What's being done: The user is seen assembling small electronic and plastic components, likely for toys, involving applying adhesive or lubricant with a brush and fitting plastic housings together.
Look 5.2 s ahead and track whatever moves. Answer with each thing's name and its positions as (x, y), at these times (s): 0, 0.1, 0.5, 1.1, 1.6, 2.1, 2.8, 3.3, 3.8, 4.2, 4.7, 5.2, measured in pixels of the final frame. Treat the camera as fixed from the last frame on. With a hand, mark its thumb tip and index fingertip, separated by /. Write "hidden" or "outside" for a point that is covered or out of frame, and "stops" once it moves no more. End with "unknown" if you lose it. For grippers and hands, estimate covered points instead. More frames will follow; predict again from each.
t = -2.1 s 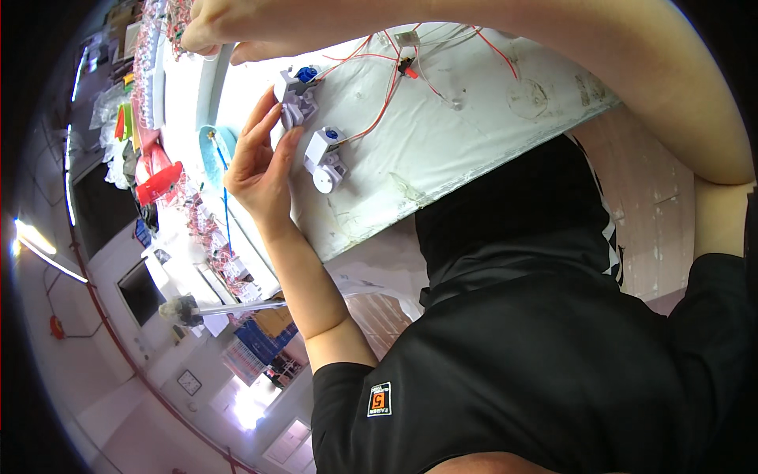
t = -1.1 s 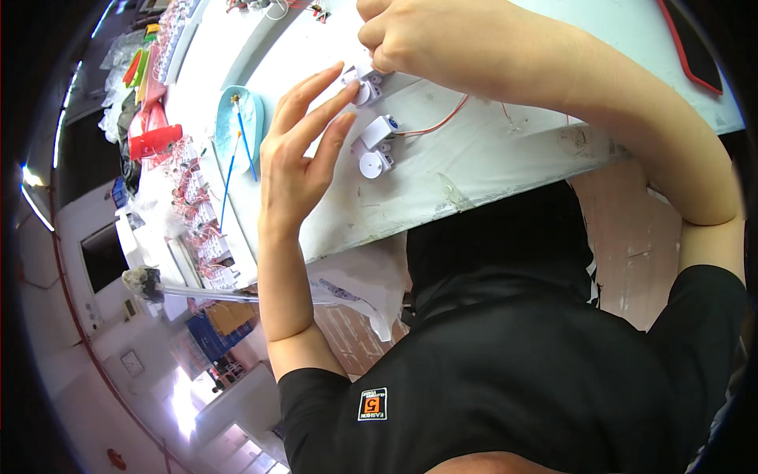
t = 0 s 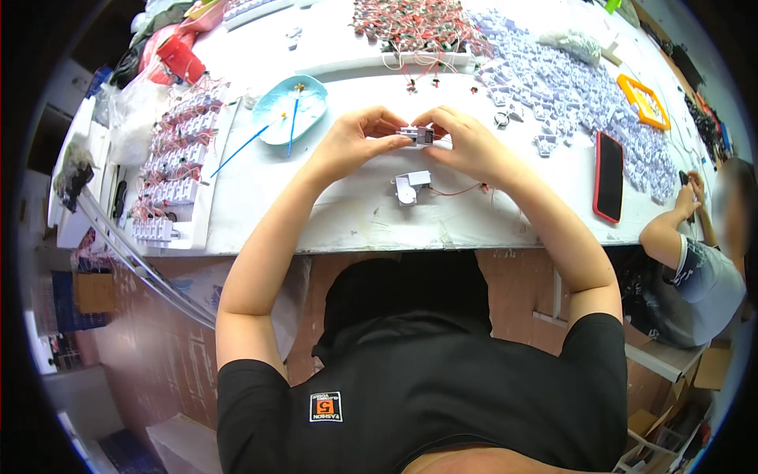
white plastic gearbox with wires and speaker: (415, 135) (406, 130) (323, 124) (241, 220) (252, 263) (251, 310) (250, 305) (233, 290) (213, 278) (117, 244) hidden hidden
left hand: (404, 146)/(404, 127) (402, 150)/(397, 122) (319, 146)/(305, 123) (242, 242)/(224, 218) (246, 284)/(220, 249) (231, 296)/(259, 302) (231, 306)/(257, 325) (239, 307)/(222, 290) (211, 295)/(198, 277) (105, 255)/(97, 233) (76, 186)/(73, 170) (91, 169)/(90, 163)
right hand: (426, 146)/(418, 126) (417, 143)/(410, 124) (340, 136)/(330, 116) (261, 237)/(252, 212) (272, 277)/(257, 252) (278, 298)/(248, 292) (264, 302)/(246, 288) (246, 294)/(241, 283) (231, 286)/(223, 269) (232, 261)/(208, 216) (191, 225)/(182, 213) (178, 190)/(176, 184)

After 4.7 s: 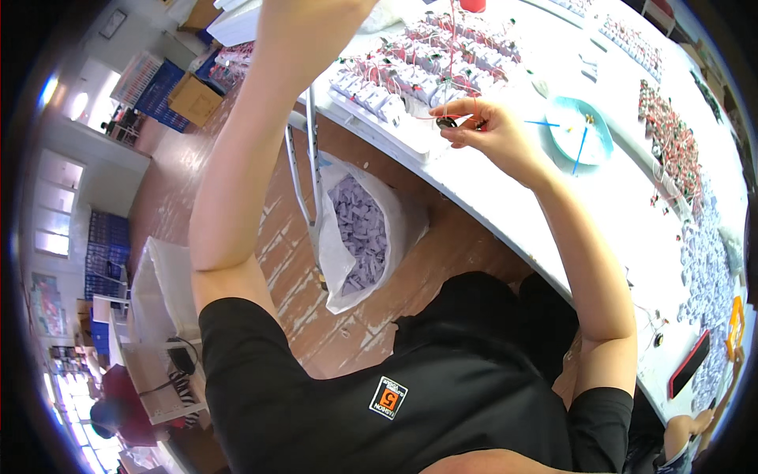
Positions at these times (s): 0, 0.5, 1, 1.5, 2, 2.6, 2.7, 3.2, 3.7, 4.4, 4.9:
white plastic gearbox with wires and speaker: hidden hidden hidden (354, 59) (344, 52) (345, 54) (347, 55) (353, 56) (336, 60) (363, 48) (379, 46)
left hand: outside outside (348, 30)/(344, 21) (341, 48)/(336, 36) (335, 56)/(328, 42) (333, 58)/(328, 43) (335, 59)/(330, 44) (342, 60)/(335, 44) (324, 64)/(319, 49) (352, 57)/(346, 41) (372, 52)/(364, 35)
right hand: (440, 133)/(432, 113) (435, 89)/(429, 80) (419, 104)/(415, 98) (419, 105)/(419, 104) (412, 98)/(415, 94) (406, 102)/(411, 100) (407, 104)/(413, 103) (405, 106)/(409, 105) (409, 101)/(412, 99) (418, 102)/(420, 99) (412, 64)/(417, 59)

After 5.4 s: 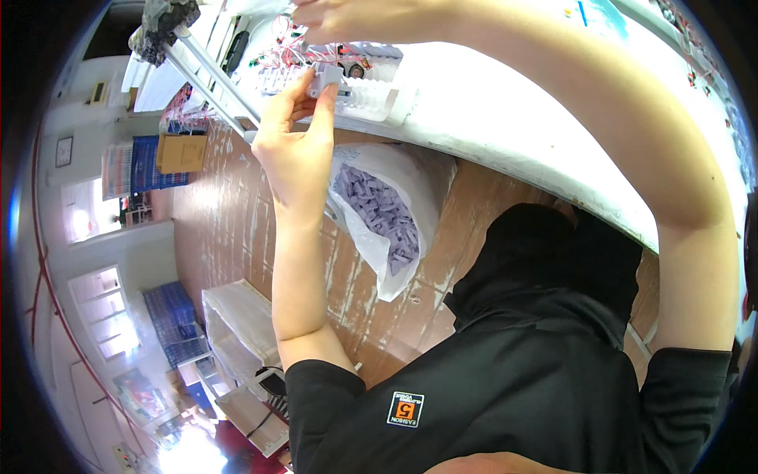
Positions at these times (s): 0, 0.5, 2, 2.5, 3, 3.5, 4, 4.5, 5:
white plastic gearbox with wires and speaker: (328, 82) (313, 85) (335, 79) (331, 83) (333, 80) (339, 75) (342, 78) (347, 77) (352, 82)
left hand: (330, 90)/(311, 72) (304, 97)/(285, 82) (340, 94)/(323, 79) (325, 94)/(312, 82) (330, 91)/(315, 79) (346, 87)/(331, 75) (350, 91)/(338, 78) (345, 88)/(336, 76) (355, 92)/(345, 80)
right hand: (338, 36)/(338, 34) (313, 62)/(336, 44) (337, 15)/(330, 13) (339, 65)/(331, 50) (336, 50)/(336, 40) (310, 34)/(314, 27) (319, 41)/(322, 35) (314, 46)/(318, 38) (345, 58)/(338, 51)

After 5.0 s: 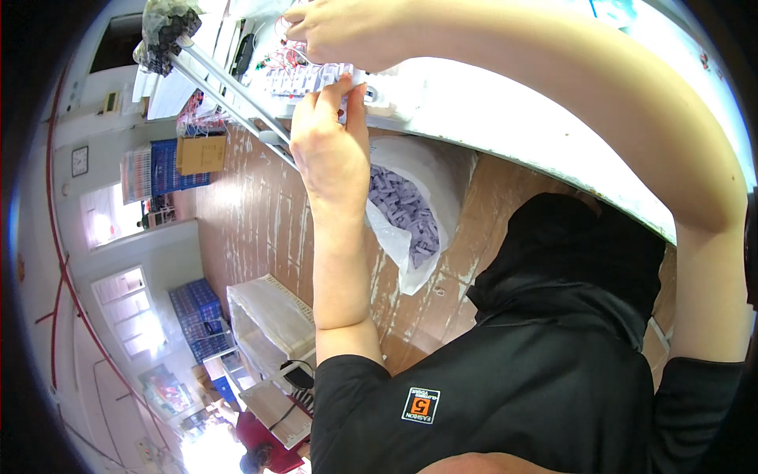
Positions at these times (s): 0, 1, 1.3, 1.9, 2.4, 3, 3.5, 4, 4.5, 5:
left hand: (359, 91)/(349, 80) (350, 93)/(324, 75) (296, 118)/(277, 109) (288, 115)/(275, 84) (299, 128)/(296, 85) (320, 126)/(319, 98) (309, 102)/(284, 93) (360, 84)/(337, 83) (353, 85)/(334, 82) (353, 79)/(319, 76)
right hand: (347, 58)/(340, 51) (640, 265)/(629, 246) (631, 305)/(624, 289) (643, 222)/(643, 204) (638, 219)/(640, 199) (631, 231)/(643, 209) (638, 254)/(646, 228) (402, 135)/(375, 99) (399, 143)/(375, 102) (546, 277)/(522, 266)

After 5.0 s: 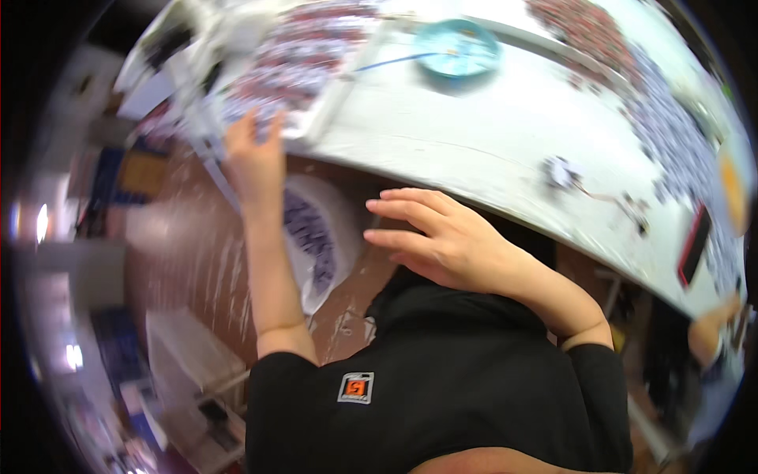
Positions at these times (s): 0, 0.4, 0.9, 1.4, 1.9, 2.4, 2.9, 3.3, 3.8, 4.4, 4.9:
white plastic gearbox with wires and speaker: (560, 173) (560, 173) (546, 164) (551, 166) (533, 188) (504, 171) (476, 168) (464, 157) (388, 157) (349, 102) (328, 106)
left hand: (276, 116)/(255, 111) (484, 167)/(488, 152) (538, 184)/(547, 171) (539, 176)/(541, 157) (523, 198)/(535, 172) (482, 187)/(481, 164) (452, 180)/(458, 161) (435, 169)/(436, 150) (370, 152)/(383, 145) (315, 115)/(321, 98) (315, 111)/(328, 100)
right hand: (402, 255)/(371, 235) (617, 213)/(620, 192) (574, 182)/(566, 169) (554, 182)/(560, 160) (540, 198)/(547, 178) (505, 195)/(508, 168) (480, 181)/(481, 154) (468, 175)/(471, 146) (418, 162)/(400, 116) (361, 122)/(361, 90) (385, 142)/(377, 94)

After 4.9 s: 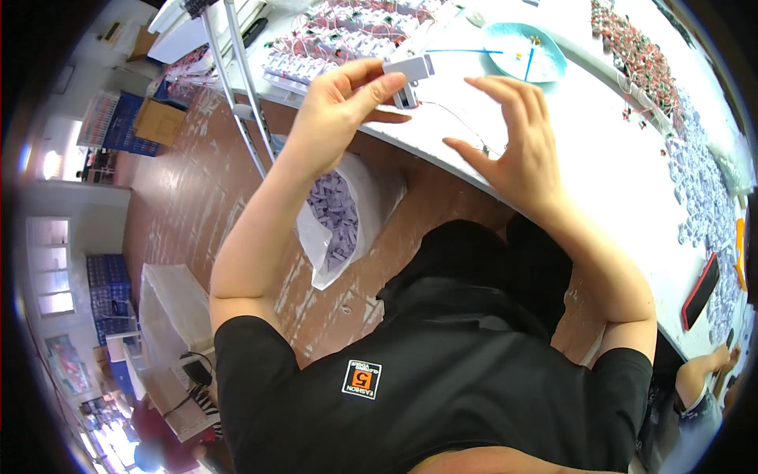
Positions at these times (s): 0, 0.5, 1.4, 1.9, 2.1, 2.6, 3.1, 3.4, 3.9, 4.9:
white plastic gearbox with wires and speaker: (406, 78) (403, 53) (318, 32) (301, 43) (302, 50) (299, 67) (301, 70) (302, 72) (308, 76) (310, 77)
left hand: (393, 79)/(406, 73) (393, 66)/(388, 44) (283, 38)/(284, 22) (288, 44)/(288, 35) (294, 58)/(290, 49) (283, 73)/(281, 63) (295, 77)/(291, 69) (296, 79)/(293, 71) (302, 85)/(296, 76) (309, 84)/(304, 74)
right hand: (457, 131)/(466, 81) (464, 172)/(477, 104) (431, 80)/(432, 61) (387, 30)/(380, 19) (367, 75)/(360, 63) (355, 66)/(355, 61) (365, 64)/(363, 62) (361, 62)/(358, 59) (361, 69)/(351, 66) (372, 65)/(366, 62)

